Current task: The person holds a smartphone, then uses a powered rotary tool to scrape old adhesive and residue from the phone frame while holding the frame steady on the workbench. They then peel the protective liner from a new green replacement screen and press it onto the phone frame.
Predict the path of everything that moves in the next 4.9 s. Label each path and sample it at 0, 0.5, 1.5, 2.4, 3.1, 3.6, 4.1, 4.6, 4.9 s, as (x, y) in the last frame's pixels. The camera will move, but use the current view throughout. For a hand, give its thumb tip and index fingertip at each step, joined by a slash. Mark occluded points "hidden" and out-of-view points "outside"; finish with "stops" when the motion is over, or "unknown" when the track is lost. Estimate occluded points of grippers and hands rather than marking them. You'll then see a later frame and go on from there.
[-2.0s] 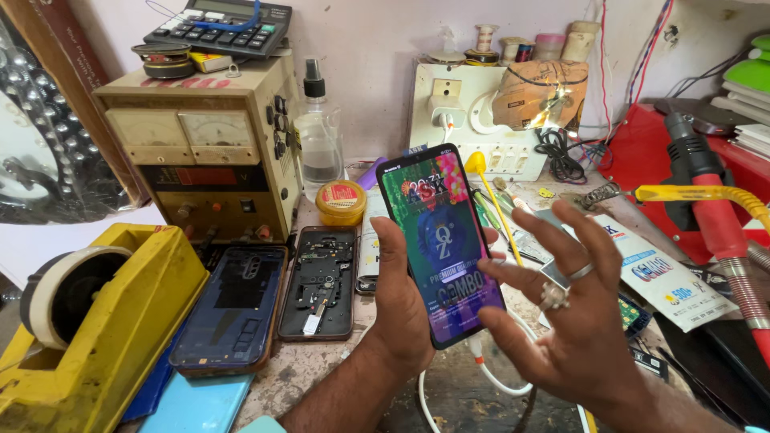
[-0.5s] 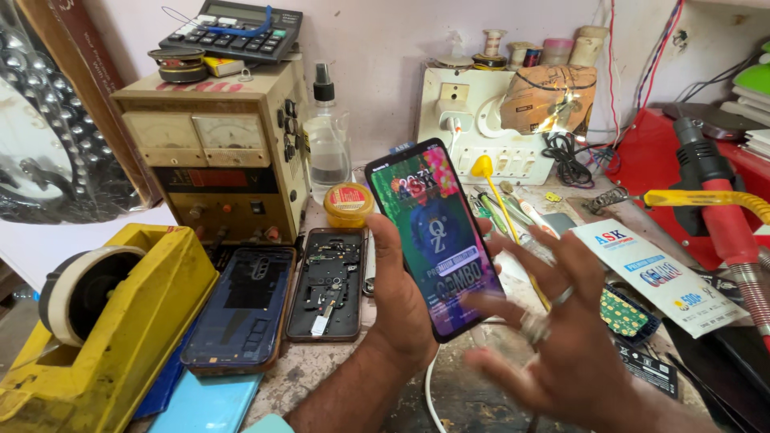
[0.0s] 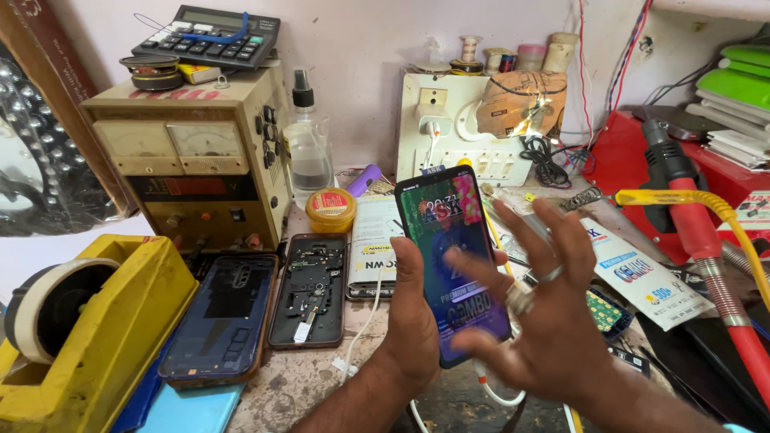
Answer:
smartphone body frame: (454, 265) (469, 277) (413, 240) (433, 254) (415, 242) (453, 270) (459, 273) (407, 240) (406, 239)
green-backed replacement screen: (454, 265) (469, 277) (413, 240) (433, 254) (415, 242) (453, 270) (459, 273) (407, 240) (406, 239)
left hand: (386, 246)/(480, 244) (407, 256)/(497, 255) (341, 221)/(447, 219) (363, 232)/(460, 227) (338, 220)/(444, 217) (389, 238)/(487, 246) (394, 246)/(487, 247) (330, 220)/(432, 213) (330, 215)/(432, 210)
right hand: (450, 344)/(457, 260) (456, 333)/(465, 245) (459, 343)/(461, 304) (454, 370)/(446, 296) (452, 363)/(459, 308) (460, 332)/(469, 246) (469, 311)/(482, 231) (447, 351)/(452, 286) (436, 385)/(440, 316)

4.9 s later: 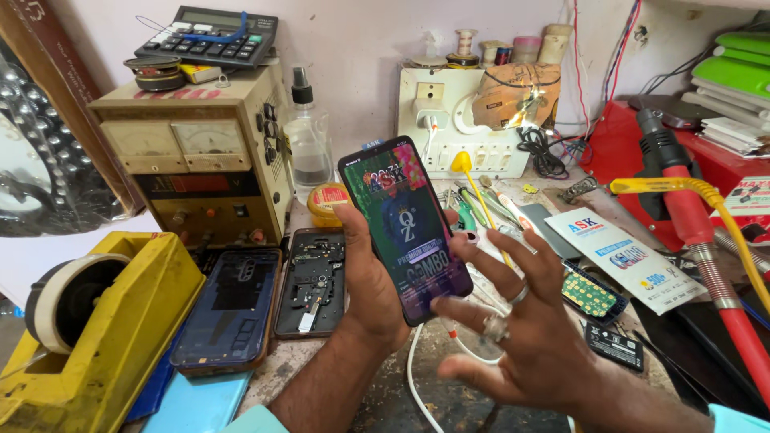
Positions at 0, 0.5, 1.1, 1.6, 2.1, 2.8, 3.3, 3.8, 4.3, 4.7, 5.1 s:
smartphone body frame: (405, 231) (421, 235) (443, 221) (357, 235) (372, 238) (368, 244) (367, 233) (441, 253) (446, 262) (445, 256) (452, 241)
green-backed replacement screen: (405, 231) (421, 235) (438, 221) hidden hidden hidden hidden hidden hidden hidden hidden
white charging cable: (410, 367) (410, 367) (410, 367) (422, 359) (425, 349) (430, 350) (443, 313) (536, 326) stops
left hand: (331, 209)/(431, 202) (347, 211)/(446, 204) (484, 252)/(443, 222) (405, 229)/(384, 210) (346, 239)/(396, 205) (353, 233)/(388, 215) (337, 223)/(389, 202) (385, 234)/(480, 241) (403, 251)/(478, 273) (422, 268)/(463, 270) (451, 272)/(438, 228)
right hand: (436, 371)/(439, 305) (489, 277)/(459, 262) (463, 309)/(475, 281) (447, 302)/(442, 283) (442, 319)/(443, 310) (434, 304)/(438, 306) (419, 360)/(425, 346) (468, 251)/(468, 236) (465, 239)/(466, 228) stops

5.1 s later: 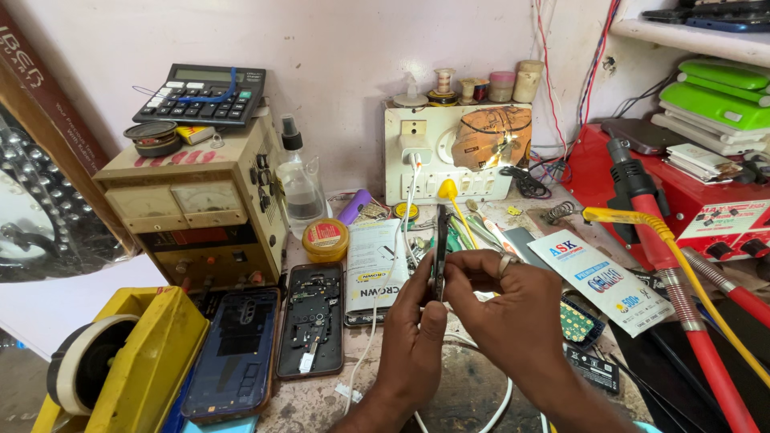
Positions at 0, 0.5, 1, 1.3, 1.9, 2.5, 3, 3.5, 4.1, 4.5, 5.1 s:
smartphone body frame: (440, 271) (435, 280) (442, 260) (450, 261) (394, 265) (407, 262) (417, 251) (453, 199) (560, 225) (711, 383) (658, 394)
green-backed replacement screen: hidden hidden (433, 260) (443, 261) (423, 263) (403, 265) (399, 268) (402, 284) (413, 297) (511, 284) (582, 278)
left hand: (441, 303)/(428, 256) (423, 300)/(447, 268) (449, 302)/(419, 245) (452, 308)/(421, 246) (354, 260)/(414, 242) (405, 272)/(409, 246) (398, 267)/(404, 245) (381, 261)/(420, 258) (382, 266)/(420, 271) (493, 270)/(494, 257) (572, 255)/(553, 250)
right hand: (451, 270)/(448, 258) (445, 281)/(445, 267) (457, 270)/(453, 260) (458, 270)/(448, 255) (446, 318)/(449, 274) (443, 339)/(453, 266) (450, 320)/(469, 256) (485, 280)/(491, 235) (614, 325)/(595, 272) outside/(730, 419) outside

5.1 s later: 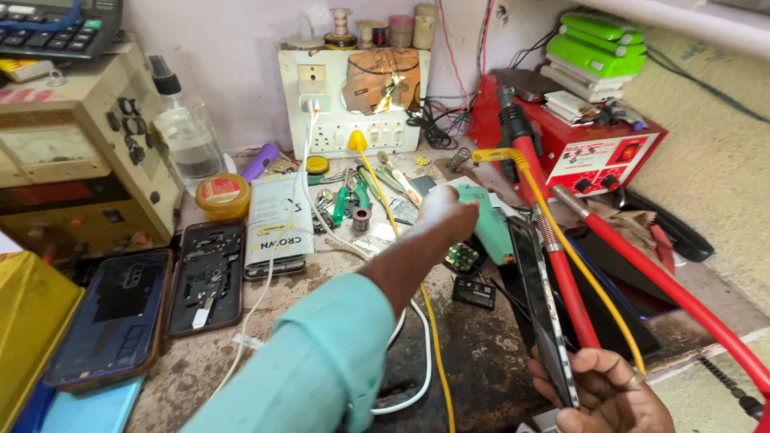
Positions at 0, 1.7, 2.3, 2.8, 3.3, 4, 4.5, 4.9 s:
smartphone body frame: (543, 313) (373, 308) (349, 319) (346, 323) (354, 312) (357, 313) (357, 315) (348, 307)
white charging cable: (421, 315) hidden (218, 356) (230, 323) (234, 285) stops
right hand: (570, 414)/(579, 368) (421, 365)/(447, 315) (394, 364)/(424, 303) (409, 359)/(406, 305) (430, 302)/(417, 286) (550, 260)/(548, 243) (578, 228)/(578, 223) (673, 250)/(678, 240)

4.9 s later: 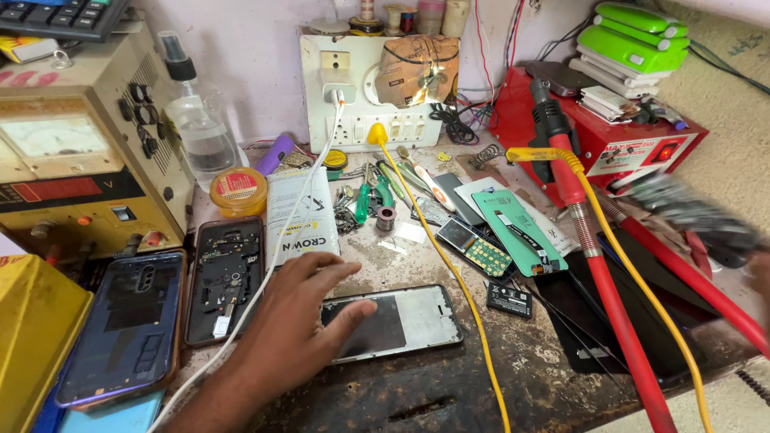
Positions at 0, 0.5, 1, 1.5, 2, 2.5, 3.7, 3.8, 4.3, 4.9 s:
black glue tube: (686, 210) (403, 230) (411, 243) (371, 300) (379, 313) (394, 307) (399, 273) (394, 272) (379, 265) (412, 220)
small black glue cap: hidden (422, 307) (382, 328) (339, 351) (372, 388) (406, 376) (391, 341) (394, 337) (377, 291) (359, 240)
left hand: (370, 311)/(357, 267) (416, 258)/(426, 251) (390, 258)/(394, 266) (388, 246)/(381, 252) (378, 237)/(360, 256) (375, 241)/(382, 262) (404, 272)/(407, 227) (400, 273)/(401, 221) (382, 277)/(344, 175) (381, 248)/(375, 217)
right hand: (704, 255)/(706, 245) (449, 315)/(456, 307) (458, 203)/(419, 221) (397, 262)/(389, 262) (390, 251)/(380, 256) (398, 264)/(390, 248) (415, 233)/(415, 220) (411, 238)/(409, 225) (400, 275)/(391, 236) (440, 213)/(441, 192)

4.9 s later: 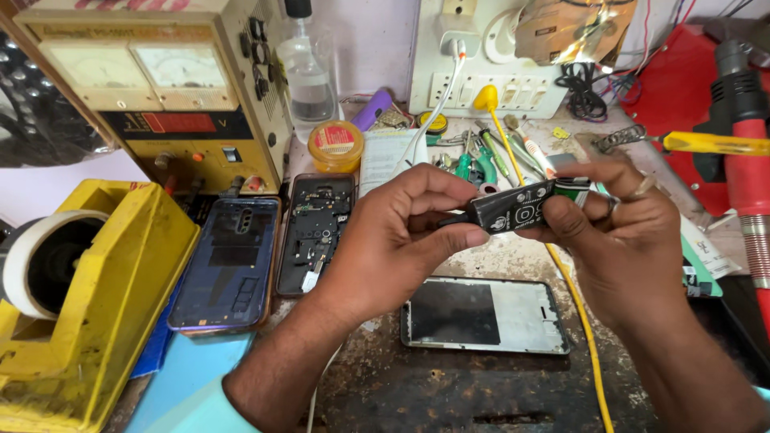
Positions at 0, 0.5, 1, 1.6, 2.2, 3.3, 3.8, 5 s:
black glue tube: (520, 206) (548, 183) (514, 201) (570, 186) (503, 224) (525, 214) (563, 194) (497, 272)
small black glue cap: (452, 219) (482, 188) (457, 210) (515, 182) (442, 233) hidden (456, 237) hidden
left hand: (482, 233)/(479, 196) (406, 281)/(403, 280) (410, 263)/(408, 257) (417, 371)/(440, 237) (457, 244)/(454, 213) (471, 223)/(455, 224) (466, 244)/(463, 210) (420, 369)/(419, 271)
right hand: (552, 203)/(559, 178) (578, 180)/(578, 157) (540, 197)/(536, 179) (608, 179)/(605, 172) (529, 213)/(514, 199) (528, 211)/(532, 187) (578, 186)/(573, 172) (486, 284)/(484, 257)

